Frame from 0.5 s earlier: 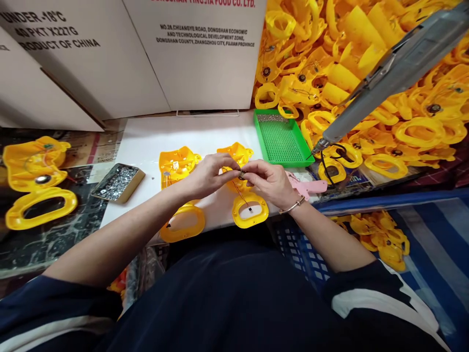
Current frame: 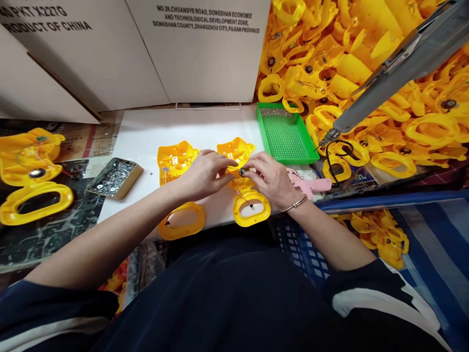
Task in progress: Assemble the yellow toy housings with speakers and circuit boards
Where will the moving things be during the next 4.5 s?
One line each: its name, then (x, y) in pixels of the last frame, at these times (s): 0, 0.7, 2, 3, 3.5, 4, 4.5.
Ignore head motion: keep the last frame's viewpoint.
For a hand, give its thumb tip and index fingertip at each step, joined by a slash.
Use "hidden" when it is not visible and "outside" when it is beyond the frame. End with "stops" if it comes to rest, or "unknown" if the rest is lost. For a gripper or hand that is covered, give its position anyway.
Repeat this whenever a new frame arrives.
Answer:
small round black speaker: (243, 171) (237, 179) (237, 177) (241, 179) stops
left hand: (234, 175)/(239, 171) (227, 177)/(227, 148) (234, 183)/(231, 147) (234, 183)/(227, 150) (237, 182)/(231, 148) (241, 182)/(234, 150) (240, 183)/(234, 150)
right hand: (245, 170)/(242, 169) (236, 175)/(239, 177) (238, 179)/(234, 163) (242, 178)/(245, 178) (243, 178)/(242, 178) (246, 176)/(248, 181) (241, 177)/(241, 177)

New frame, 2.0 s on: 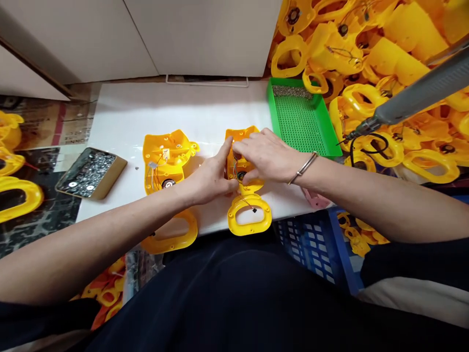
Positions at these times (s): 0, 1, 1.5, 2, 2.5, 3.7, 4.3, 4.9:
yellow toy housing with loop handle: (169, 186) (169, 186) (169, 186) (169, 186) (169, 186) (182, 188) (186, 187) (186, 187)
yellow toy housing with loop handle: (245, 181) (249, 180) (251, 180) (251, 180) (250, 184) (257, 168) stops
small round black speaker: (169, 184) (169, 184) (169, 184) (169, 184) (169, 184) (179, 183) (169, 182) (159, 174)
left hand: (237, 184)/(235, 137) (237, 184)/(229, 141) (241, 182)/(234, 139) (245, 183)/(238, 141) (244, 184)/(238, 142) (164, 183)/(165, 168) (173, 190)/(168, 168) (147, 172)/(156, 178)
right hand: (242, 177)/(237, 158) (247, 177)/(250, 176) (248, 177)/(247, 176) (252, 175)/(254, 181) (245, 176)/(245, 175) (181, 179)/(187, 181) (172, 173)/(183, 180) (168, 180)/(168, 164)

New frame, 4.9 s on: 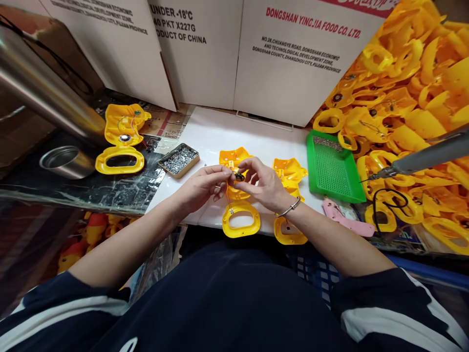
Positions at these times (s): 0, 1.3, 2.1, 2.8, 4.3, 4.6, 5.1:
yellow toy housing with loop handle: (289, 196) (289, 196) (289, 196) (289, 196) (289, 196) (289, 196) (282, 208)
small round black speaker: (239, 177) (233, 188) (230, 187) (232, 188) (239, 195) hidden hidden
small wired circuit board: hidden hidden hidden hidden (295, 179) (295, 179) (297, 188)
left hand: (234, 173)/(232, 179) (224, 181)/(222, 183) (226, 187)/(221, 180) (230, 189)/(225, 182) (254, 168)/(254, 163) (274, 178)/(278, 168) (293, 184)/(289, 184)
right hand: (235, 183)/(238, 172) (233, 187)/(235, 185) (236, 183)/(237, 189) (236, 186)/(237, 191) (309, 201)/(308, 206) (311, 201)/(309, 205) (294, 215)/(290, 217)

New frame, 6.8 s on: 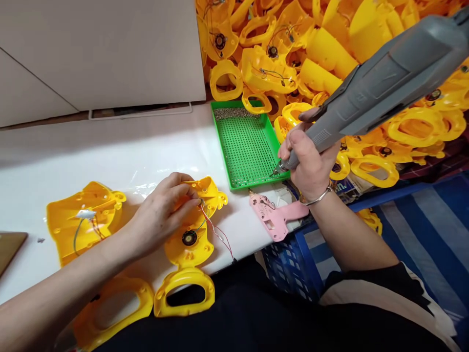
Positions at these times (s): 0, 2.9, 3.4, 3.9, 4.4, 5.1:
grey electric screwdriver: (377, 90) hidden hidden (248, 92) (410, 57) (361, 100)
small wired circuit board: (198, 198) hidden hidden (209, 202) (204, 206) (204, 206)
left hand: (200, 197)/(197, 203) (209, 195)/(208, 196) (210, 198)/(211, 200) (210, 197)/(202, 196) (68, 179)/(68, 175) (84, 199)/(81, 194)

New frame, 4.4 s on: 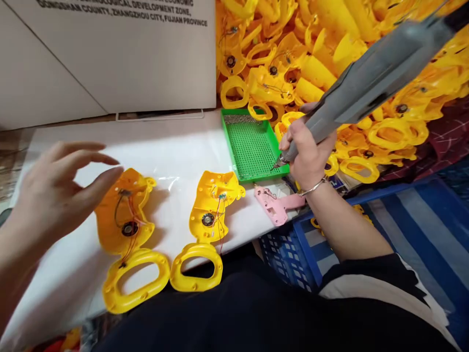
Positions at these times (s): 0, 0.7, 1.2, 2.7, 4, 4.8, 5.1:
yellow toy housing with loop handle: (129, 233) (129, 233) (129, 233) (121, 253) (111, 257) stops
grey electric screwdriver: (363, 88) (341, 112) hidden (263, 93) hidden hidden (179, 80)
small round black speaker: (130, 229) (130, 229) (130, 229) (125, 243) (109, 252) stops
small wired circuit board: (125, 193) (125, 193) (125, 193) (138, 203) (140, 205) (145, 207) (138, 203)
left hand: (120, 164)/(116, 163) (118, 186)/(114, 182) (113, 186)/(117, 179) (140, 205)/(142, 200) (103, 196)/(119, 182) (146, 207)/(148, 210) (145, 206)/(140, 205)
right hand: (294, 120)/(301, 108) (286, 132)/(293, 123) unknown

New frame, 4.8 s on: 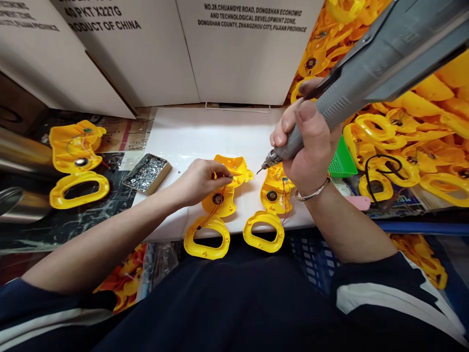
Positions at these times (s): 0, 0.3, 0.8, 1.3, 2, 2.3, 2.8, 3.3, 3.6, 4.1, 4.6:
yellow toy housing with loop handle: (218, 202) (218, 202) (219, 205) (210, 206) (221, 214) (224, 212) (225, 211) (226, 212) (226, 212) (226, 208) (227, 208)
grey electric screwdriver: (366, 73) (360, 77) (362, 84) (345, 87) (329, 99) (318, 105) (307, 112) (311, 113) (308, 115) (328, 103) (347, 101)
small round black speaker: (218, 198) (218, 198) (217, 202) (209, 202) (221, 211) (224, 209) (226, 209) (226, 209) (227, 208) stops
small wired circuit board: (229, 178) (228, 173) (226, 171) (225, 175) (233, 182) (237, 182) (240, 183) (242, 183) (242, 183) (244, 179) (246, 179)
left hand: (231, 178)/(229, 181) (232, 177)/(228, 176) (226, 173)/(230, 170) (226, 175)/(226, 175) (234, 179)/(230, 182) (237, 179)/(234, 183) (239, 180)/(237, 184) (240, 180)/(236, 184) (240, 180)/(236, 184) (244, 180)/(245, 176) (248, 184)/(247, 182)
right hand: (299, 101)/(299, 85) (297, 102)/(291, 87) (298, 103)/(290, 89) (295, 98)/(289, 87) (285, 105)/(288, 91) (275, 107)/(279, 100) (260, 137)/(264, 120) (250, 152)/(252, 126) (261, 143)/(262, 124) (271, 123)/(277, 106) (281, 124)/(286, 100)

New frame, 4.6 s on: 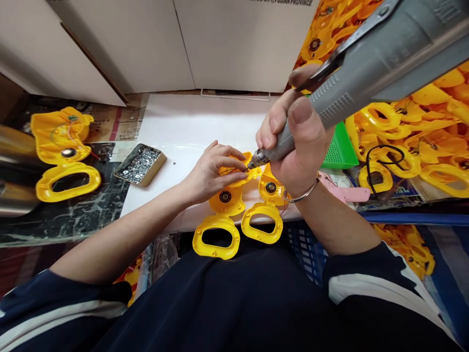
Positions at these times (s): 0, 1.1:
grey electric screwdriver: (366, 70) (374, 78)
small wired circuit board: (245, 170) (236, 167)
left hand: (247, 175)/(246, 173) (236, 158)/(235, 158)
right hand: (286, 101)/(291, 75) (309, 90)/(314, 74)

